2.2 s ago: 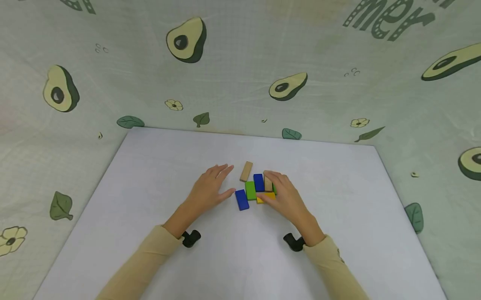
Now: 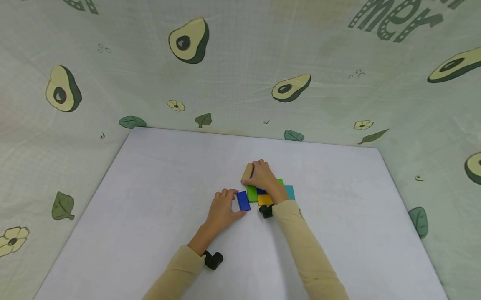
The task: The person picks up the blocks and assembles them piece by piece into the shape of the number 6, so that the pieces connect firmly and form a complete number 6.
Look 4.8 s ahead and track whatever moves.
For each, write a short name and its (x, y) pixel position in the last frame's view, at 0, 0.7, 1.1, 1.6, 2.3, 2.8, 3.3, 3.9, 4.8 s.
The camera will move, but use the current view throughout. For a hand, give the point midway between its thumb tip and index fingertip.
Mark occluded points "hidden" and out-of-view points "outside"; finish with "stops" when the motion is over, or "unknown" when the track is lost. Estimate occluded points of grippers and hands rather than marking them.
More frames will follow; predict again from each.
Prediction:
plain wooden block: (247, 173) (243, 171) (238, 169) (233, 168) (233, 165) stops
dark blue block: (243, 201) (242, 199) (236, 197) (226, 192) (222, 188) (225, 186) stops
left hand: (242, 204) (240, 202) (234, 200) (223, 195) (221, 190) (223, 187) (224, 186) (224, 183) (225, 182)
right hand: (249, 173) (245, 170) (240, 169) (234, 168) (234, 165) (236, 164) (236, 164) (241, 160) (255, 188)

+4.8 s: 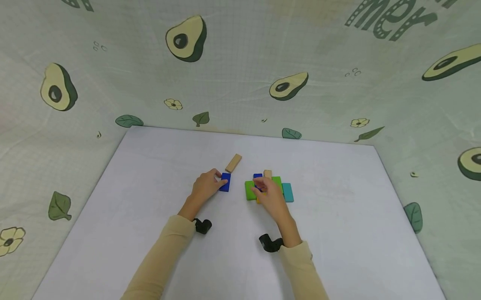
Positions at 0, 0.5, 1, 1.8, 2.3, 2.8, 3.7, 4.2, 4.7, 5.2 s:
yellow block: (259, 200) (259, 200) (259, 200) (265, 197) (264, 197) (264, 198) (264, 197) (255, 200) (240, 202) (229, 202)
right hand: (254, 186) (263, 198) (269, 201) (267, 200) (266, 200) (265, 201) (266, 200) (255, 203) (240, 205) (229, 205)

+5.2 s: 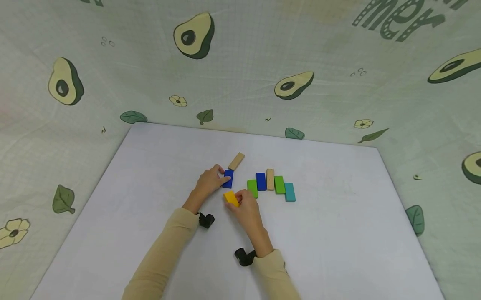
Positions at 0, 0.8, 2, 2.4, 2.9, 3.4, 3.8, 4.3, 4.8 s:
right hand: (231, 202) (227, 199) (226, 197) (226, 197) (228, 196) (240, 192) (267, 188) (292, 190) (295, 194)

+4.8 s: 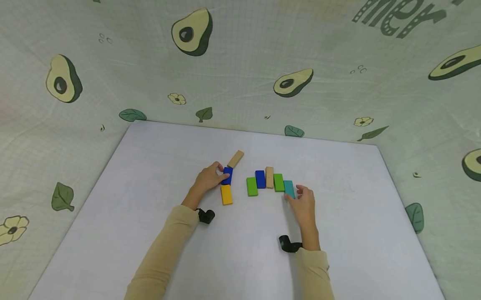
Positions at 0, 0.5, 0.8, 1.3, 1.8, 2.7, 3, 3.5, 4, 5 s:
teal block: (289, 189) (289, 189) (289, 189) (289, 189) (291, 189) (274, 198) (262, 203) (246, 210) (239, 213) (237, 213)
right hand: (294, 192) (293, 193) (293, 194) (293, 195) (295, 195) (277, 204) (266, 209) (249, 217) (243, 220) (241, 218)

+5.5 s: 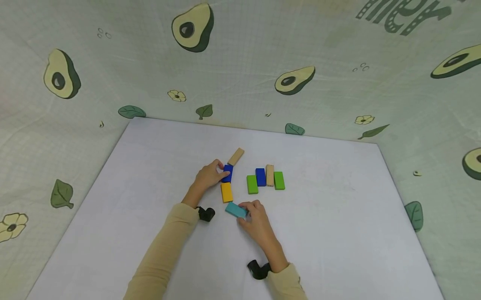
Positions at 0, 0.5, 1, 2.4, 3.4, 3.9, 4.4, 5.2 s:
green block: (253, 184) (253, 184) (253, 184) (252, 184) (250, 180) (243, 177) (240, 174) (242, 177)
right hand: (240, 216) (239, 215) (251, 199) (255, 193) (257, 188) (249, 183) (247, 179) (250, 176)

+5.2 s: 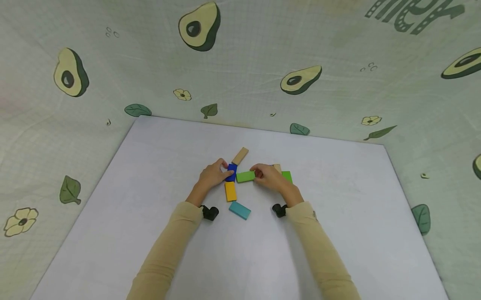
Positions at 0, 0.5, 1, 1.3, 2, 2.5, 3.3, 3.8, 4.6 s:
right hand: (254, 176) (252, 173) (253, 174) (253, 173) (267, 165) (283, 165) (282, 172) stops

